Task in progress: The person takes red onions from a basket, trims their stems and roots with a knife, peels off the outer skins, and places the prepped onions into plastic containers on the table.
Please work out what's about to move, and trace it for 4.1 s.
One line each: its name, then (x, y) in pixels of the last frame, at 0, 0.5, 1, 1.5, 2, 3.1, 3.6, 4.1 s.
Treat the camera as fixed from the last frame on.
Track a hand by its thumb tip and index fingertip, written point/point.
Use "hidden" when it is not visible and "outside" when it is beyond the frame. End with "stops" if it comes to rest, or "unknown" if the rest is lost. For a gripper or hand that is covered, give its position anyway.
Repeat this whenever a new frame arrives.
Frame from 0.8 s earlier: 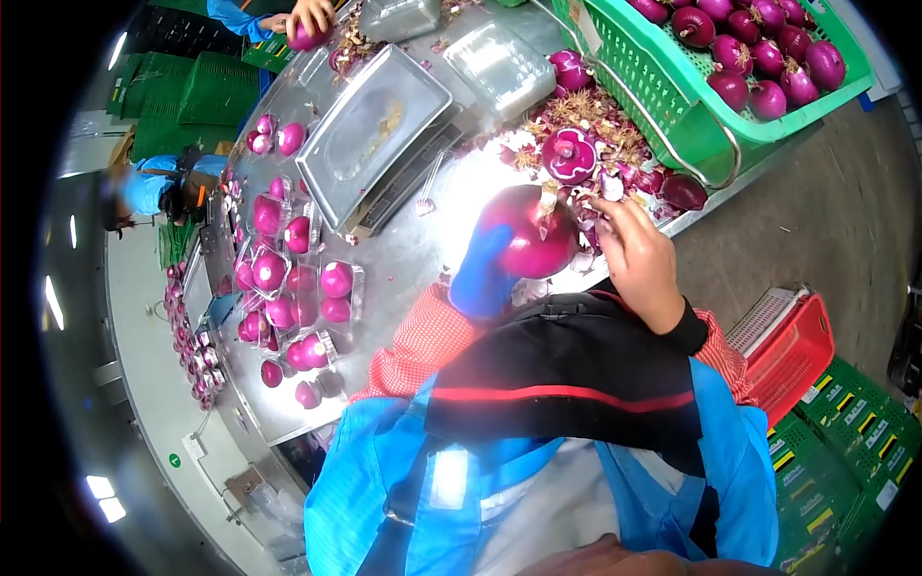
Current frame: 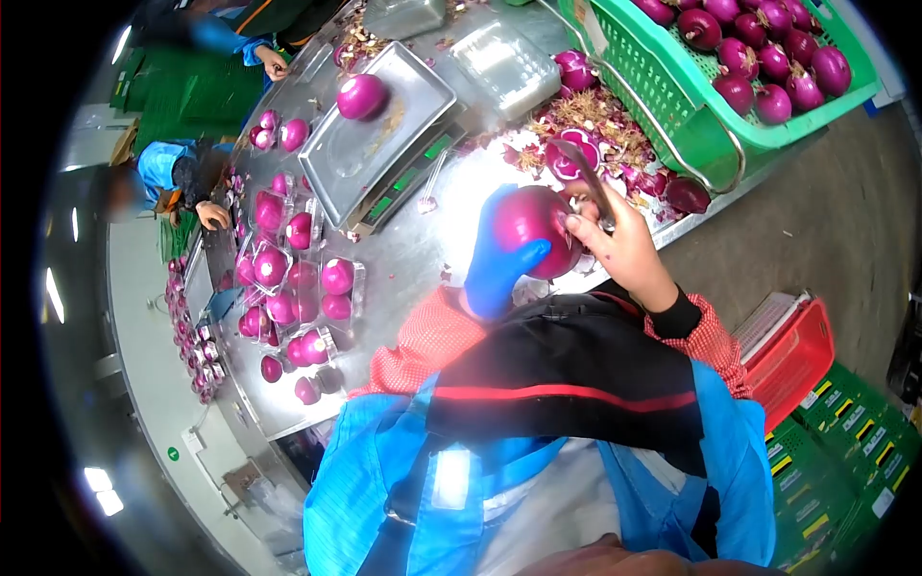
large peeled red onion: (536, 230) (472, 185) (477, 242) (462, 235) (221, 252) (223, 241) stops
paring knife: (595, 190) (594, 209) (541, 199) (474, 185) (422, 238) (442, 233) hidden hidden
clear plastic container: hidden (479, 198) (475, 250) (463, 246) (223, 259) (226, 245) stops
left hand: (540, 242)/(512, 186) (477, 196)/(452, 163) (443, 246)/(431, 237) (426, 262)/(424, 252) (219, 283)/(223, 277) (218, 251)/(215, 250) (538, 93)/(527, 73) (547, 83)/(536, 84)
right hand: (577, 217)/(578, 194) (580, 233)/(575, 226) (541, 224)/(540, 208) (471, 220)/(475, 206) (424, 266)/(427, 264) (442, 257)/(444, 257) (513, 221)/(512, 224) (567, 224)/(565, 224)

